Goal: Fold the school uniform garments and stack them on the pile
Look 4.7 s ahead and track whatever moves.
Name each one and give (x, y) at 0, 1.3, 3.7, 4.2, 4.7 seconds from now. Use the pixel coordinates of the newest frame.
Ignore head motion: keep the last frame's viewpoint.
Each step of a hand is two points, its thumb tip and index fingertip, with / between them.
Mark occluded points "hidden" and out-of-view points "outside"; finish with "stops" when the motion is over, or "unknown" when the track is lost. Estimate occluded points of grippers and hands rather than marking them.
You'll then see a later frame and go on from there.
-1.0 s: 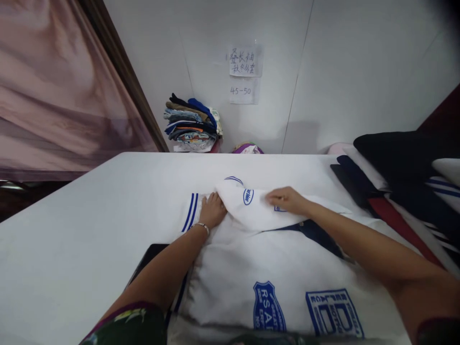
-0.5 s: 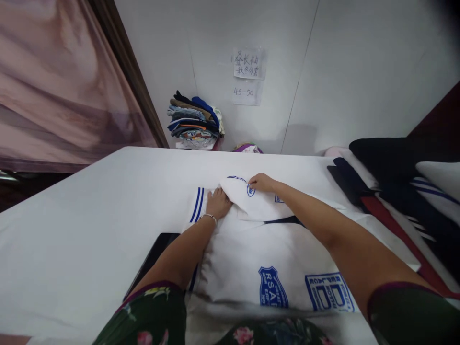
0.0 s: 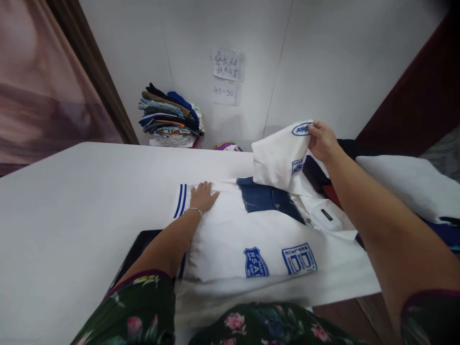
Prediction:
white school uniform top with blue stripes and badges: (266, 228) (265, 247) (251, 244) (245, 241) (243, 229)
left hand: (217, 192)/(211, 183) (215, 242)/(208, 242) (192, 210)/(181, 201) (205, 215)/(199, 204) (202, 207)/(194, 200)
right hand: (305, 127)/(308, 127) (362, 254)/(349, 246) (300, 193)/(298, 188) (292, 202)/(295, 198) (286, 182)/(287, 179)

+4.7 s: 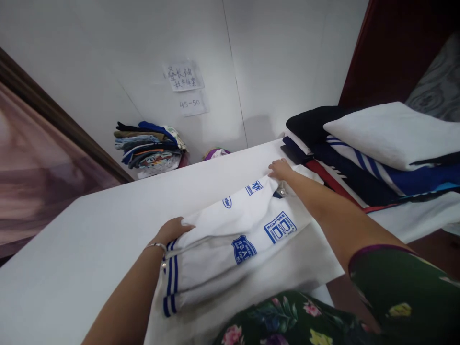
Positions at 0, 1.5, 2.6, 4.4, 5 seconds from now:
white school uniform top with blue stripes and badges: (237, 233) (237, 233) (240, 231) (260, 222) (259, 224)
left hand: (192, 225)/(184, 220) (200, 233)/(195, 221) (202, 231)/(198, 221) (180, 232)/(168, 230) (167, 228)/(179, 232)
right hand: (268, 172)/(268, 169) (265, 189)/(270, 181) (246, 216)/(248, 202) (229, 235)/(225, 218) (231, 240)/(225, 227)

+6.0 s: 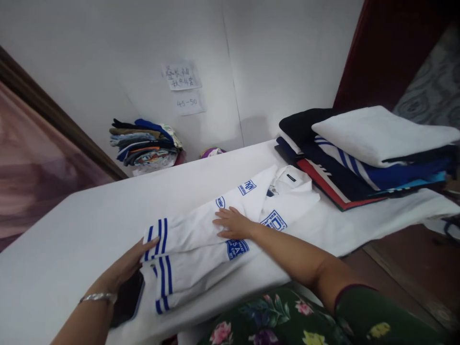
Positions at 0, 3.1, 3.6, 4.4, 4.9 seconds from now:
white school uniform top with blue stripes and badges: (234, 225) (274, 199) (275, 199) (269, 202) (239, 223)
left hand: (162, 239)/(164, 236) (283, 203)/(274, 189) (283, 199)/(276, 187) (246, 197)/(242, 193) (211, 216)/(203, 213)

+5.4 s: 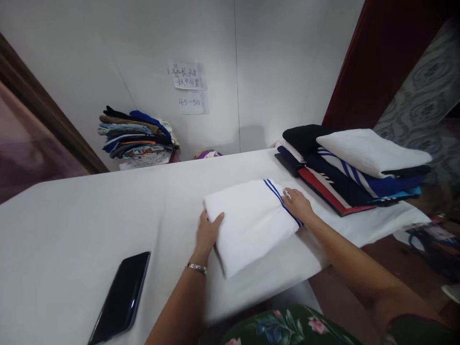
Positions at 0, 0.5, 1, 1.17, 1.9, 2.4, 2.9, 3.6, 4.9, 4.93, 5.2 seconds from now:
left hand: (221, 212)/(208, 209) (225, 216)/(209, 208) (225, 216)/(208, 209) (225, 217)/(208, 209) (233, 202)/(225, 198) (223, 206)/(219, 199) (236, 265)/(238, 238) (235, 261)/(233, 235) (241, 219)/(233, 207) (241, 219)/(233, 208) (236, 212)/(230, 205)
right hand: (283, 196)/(284, 191) (279, 197)/(280, 194) (255, 198)/(254, 186) (256, 200)/(256, 191) (257, 197)/(256, 191) (272, 195)/(269, 187) (298, 228)/(281, 216) (299, 229)/(280, 217) (251, 186)/(253, 185) (252, 185)/(253, 185) (254, 183)/(253, 189)

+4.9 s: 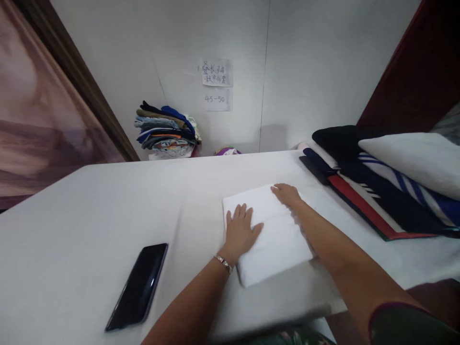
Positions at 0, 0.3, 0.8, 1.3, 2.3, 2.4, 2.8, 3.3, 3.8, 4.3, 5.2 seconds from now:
white school uniform top with blue stripes and badges: (267, 232) (267, 232) (267, 231) (270, 231) (271, 232) (272, 232) (270, 230) (270, 228) (268, 228) (268, 228) (261, 223)
left hand: (260, 224)/(252, 210) (256, 215)/(249, 207) (231, 197)/(233, 195) (229, 197)/(230, 200) (226, 201)/(229, 201) (226, 201)/(229, 201) (226, 200)/(228, 200) (226, 200)/(228, 199) (229, 199)/(226, 196) (230, 203)/(224, 199) (229, 214)/(218, 201)
right hand: (273, 188)/(274, 188) (276, 186)/(273, 192) (281, 185)/(276, 179) (277, 187)/(272, 183) (275, 184)/(273, 178) (278, 183)/(277, 177) (280, 192)/(281, 188) (298, 214)/(298, 204) (301, 227)/(297, 213) (308, 227)/(304, 214) (303, 226)/(303, 212)

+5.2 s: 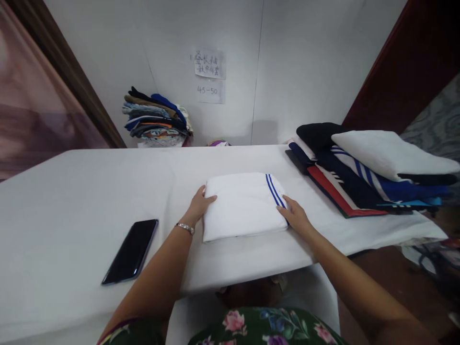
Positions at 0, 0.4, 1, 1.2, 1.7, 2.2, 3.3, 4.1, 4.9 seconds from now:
left hand: (215, 196)/(206, 185) (229, 204)/(223, 192) (230, 240)/(232, 217) (219, 236)/(227, 219) (207, 234)/(223, 219) (216, 237)/(223, 220) (228, 237)/(228, 216) (235, 210)/(229, 196) (211, 194)/(208, 191)
right hand: (279, 207)/(282, 196) (270, 217)/(268, 201) (279, 232)/(273, 214) (280, 227)/(270, 215) (285, 222)/(269, 214) (280, 228)/(267, 216) (263, 235)/(253, 216) (255, 191)/(256, 183) (284, 194)/(288, 190)

